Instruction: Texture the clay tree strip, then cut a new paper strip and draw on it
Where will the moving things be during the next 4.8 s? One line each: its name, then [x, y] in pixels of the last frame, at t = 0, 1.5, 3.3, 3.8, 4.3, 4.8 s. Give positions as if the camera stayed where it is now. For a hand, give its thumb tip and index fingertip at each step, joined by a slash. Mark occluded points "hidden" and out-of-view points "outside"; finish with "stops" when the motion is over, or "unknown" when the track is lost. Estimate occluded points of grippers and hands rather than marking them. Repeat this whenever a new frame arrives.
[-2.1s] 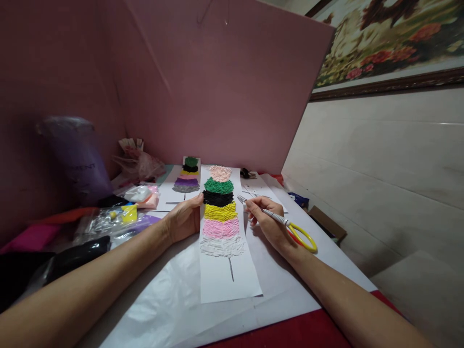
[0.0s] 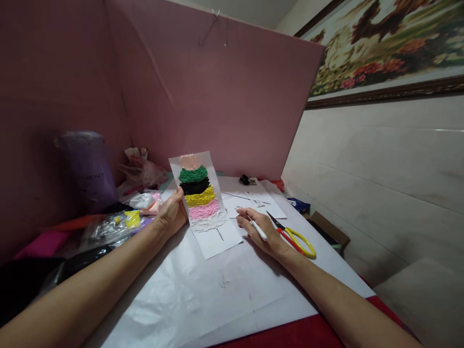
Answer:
paper strip with green-topped, gray-bottomed clay tree: [187, 188] [187, 188] [187, 188] [187, 188] [198, 161] [234, 187]
metal fork with white handle: [252, 222] [234, 233] hidden hidden hidden [244, 174]
left hand: [185, 187]/[191, 181] [201, 192]/[211, 193] [192, 189]/[203, 196] [189, 190]/[199, 199] [185, 185]/[195, 190] [187, 182]/[191, 182]
right hand: [238, 217]/[235, 213] [238, 227]/[234, 223] unknown

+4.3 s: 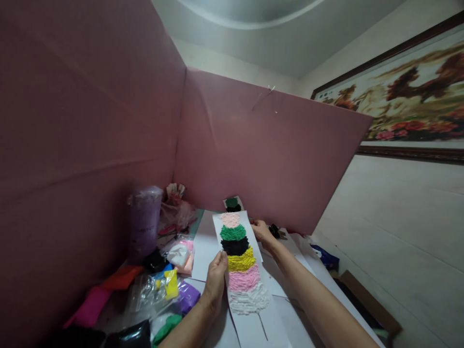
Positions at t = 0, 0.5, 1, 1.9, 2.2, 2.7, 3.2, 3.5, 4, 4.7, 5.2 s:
paper strip with peach-topped, white-bottomed clay tree: [242, 269] [241, 263] [232, 264] [232, 265] [233, 266] [234, 266] [233, 265] [234, 265] [234, 266] [235, 269] [237, 271]
paper strip with green-topped, gray-bottomed clay tree: [233, 205] [272, 246] [275, 258] [267, 266] [267, 267] [267, 266] [267, 266] stops
metal fork with white handle: hidden [285, 234] [295, 253] [286, 257] stops
left hand: [231, 248]/[235, 249] [230, 242]/[233, 240] [220, 242]/[225, 236] [221, 242]/[224, 239] [221, 242]/[224, 239] [223, 243]/[226, 237] [224, 242]/[226, 234] [224, 241]/[228, 235] [224, 242]/[229, 236] [225, 243]/[229, 235] [228, 243]/[232, 237]
right hand: [243, 219]/[242, 219] [285, 249]/[281, 240] [293, 262]/[289, 253] [287, 267]/[281, 255] stops

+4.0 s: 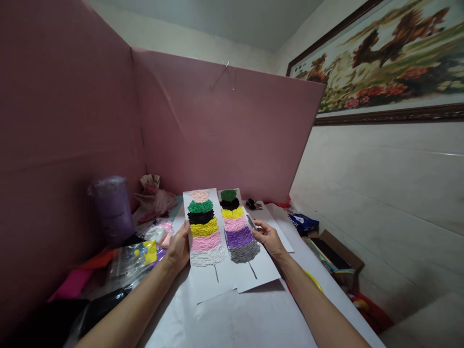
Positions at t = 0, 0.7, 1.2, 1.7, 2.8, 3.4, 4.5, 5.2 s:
left hand: [194, 219]/[201, 214] [195, 220]/[201, 213] [196, 219]/[204, 214] [195, 219]/[203, 214] [198, 221]/[204, 214] [198, 221]/[205, 214] [197, 221]/[209, 218] [196, 221]/[209, 219]

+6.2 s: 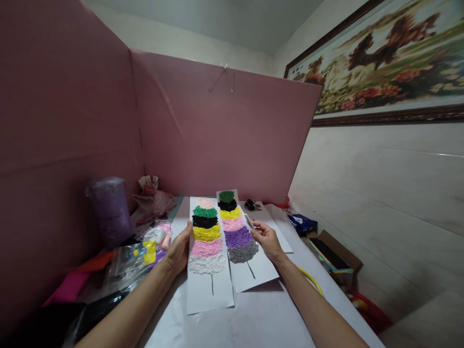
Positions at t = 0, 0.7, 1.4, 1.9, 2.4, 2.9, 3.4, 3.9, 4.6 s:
paper strip with green-topped, gray-bottomed clay tree: [236, 233] [238, 230] [238, 231] [239, 230] [240, 230] [241, 228] [241, 223] [220, 236] [220, 232]
metal fork with white handle: [250, 222] [253, 221] [253, 221] [253, 220] [254, 220] [255, 219] [257, 214] [236, 223] [236, 221]
right hand: [249, 229]/[248, 224] [251, 227]/[251, 222] [251, 227]/[251, 221] [251, 226]/[251, 221] [252, 226]/[252, 221] [253, 225]/[253, 220] [254, 222]/[255, 216] [234, 232]/[234, 225] [234, 228]/[234, 221]

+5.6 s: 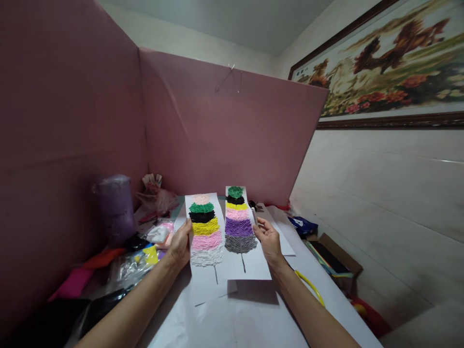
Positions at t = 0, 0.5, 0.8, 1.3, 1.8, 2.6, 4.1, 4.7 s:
paper strip with peach-topped, white-bottomed clay tree: [207, 238] [193, 215] [188, 190] [183, 203] [181, 208] stops
paper strip with green-topped, gray-bottomed clay tree: [239, 224] [248, 212] [231, 200] [203, 204] [202, 211] stops
metal fork with white handle: [255, 217] [264, 207] [245, 194] [215, 199] [219, 197] [291, 228] [241, 284] [261, 293]
left hand: [196, 218]/[200, 213] [180, 194]/[187, 193] [182, 167]/[182, 172] [182, 184]/[181, 184] [188, 189]/[184, 189] [243, 246]/[243, 250] [240, 247]/[240, 249] [243, 253]/[239, 261]
right hand: [252, 223]/[253, 218] [260, 212]/[261, 209] [242, 199]/[244, 196] [213, 203]/[213, 201] [220, 200]/[219, 200] [290, 230]/[291, 239] [246, 294]/[248, 293] [283, 242]/[285, 252]

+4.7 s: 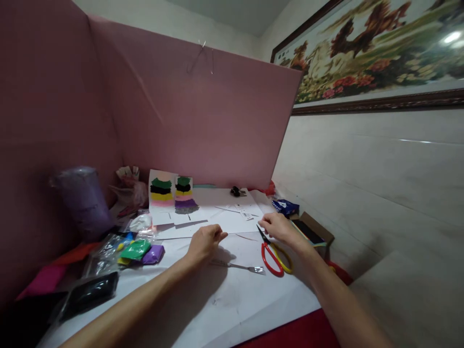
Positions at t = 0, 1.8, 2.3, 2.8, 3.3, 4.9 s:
scissors with red and yellow handles: [270, 249] [214, 198] stops
large white paper sheet with scraps: [217, 212] [218, 215] [223, 213] [228, 208] [225, 203] [224, 201]
plain white paper sheet: hidden hidden [246, 221] [241, 215] [240, 211] hidden
left hand: [223, 233]/[220, 241] [216, 236]/[223, 237] [219, 236]/[218, 226] [214, 221]/[215, 232] stops
right hand: [260, 220]/[262, 228] [263, 211]/[265, 209] [259, 212]/[254, 199] [256, 212]/[252, 207] [246, 202]/[247, 202] unknown

